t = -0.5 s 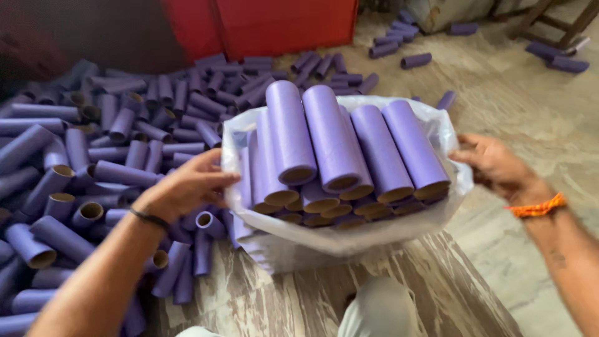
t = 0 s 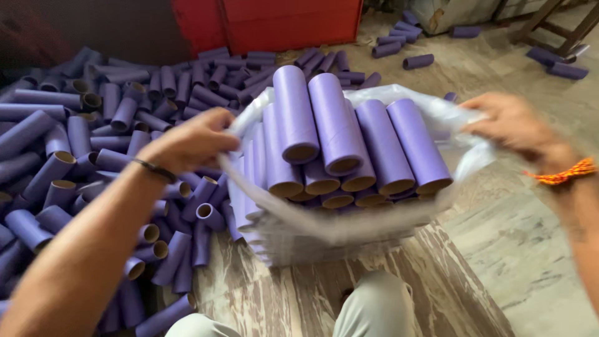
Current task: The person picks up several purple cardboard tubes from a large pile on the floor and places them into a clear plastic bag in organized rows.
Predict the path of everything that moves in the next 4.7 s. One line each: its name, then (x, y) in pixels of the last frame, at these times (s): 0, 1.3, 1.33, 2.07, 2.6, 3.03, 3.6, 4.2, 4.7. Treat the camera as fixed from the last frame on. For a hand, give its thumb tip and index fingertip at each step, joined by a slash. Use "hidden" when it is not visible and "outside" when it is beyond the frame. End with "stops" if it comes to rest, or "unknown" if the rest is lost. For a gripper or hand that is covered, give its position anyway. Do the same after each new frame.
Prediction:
clear plastic bag of purple tubes: (346, 187) (334, 170) (335, 169) (353, 179) (361, 186) (347, 183) (251, 231) stops
purple cardboard tube: (296, 114) (296, 114) (296, 114) (296, 114) (245, 157) hidden hidden hidden hidden
left hand: (229, 144)/(228, 141) (467, 153)/(451, 141) (467, 153)/(450, 142) (183, 140)/(179, 145) (184, 146)/(189, 135) (172, 127)/(175, 122) outside outside outside
right hand: (479, 120)/(474, 109) (498, 116)/(508, 78) (497, 118)/(507, 79) (521, 82)/(522, 57) (263, 180)/(246, 161) (232, 215)/(221, 172) (158, 299)/(136, 285) (152, 274)/(166, 245) outside

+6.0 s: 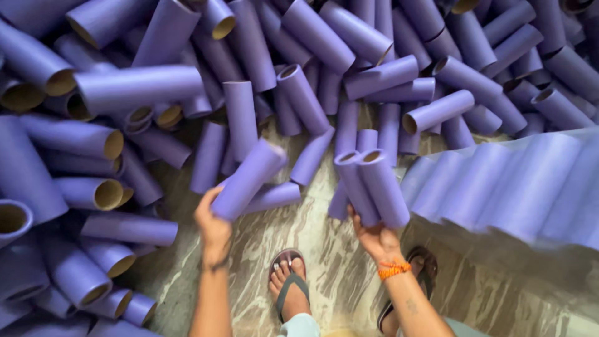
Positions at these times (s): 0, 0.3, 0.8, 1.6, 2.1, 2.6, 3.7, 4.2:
bunch of purple cardboard tubes: (248, 180) (262, 222) (266, 254) (258, 189) (264, 180) (276, 175) (287, 207) hidden
bunch of purple cardboard tubes: (372, 187) (373, 159) (392, 121) (366, 196) (366, 157) (363, 141) (374, 227) hidden
left hand: (226, 203)/(224, 191) (233, 228)/(234, 213) (237, 270)/(238, 257) (247, 223)/(243, 211) (257, 203)/(259, 196) (265, 204)/(271, 198) (295, 223)/(301, 214) unknown
right hand: (387, 207)/(368, 194) (380, 177)/(358, 170) (399, 149)/(389, 143) (373, 218)/(372, 205) (378, 178)/(377, 169) (358, 172)/(368, 162) (369, 241)/(357, 228) outside

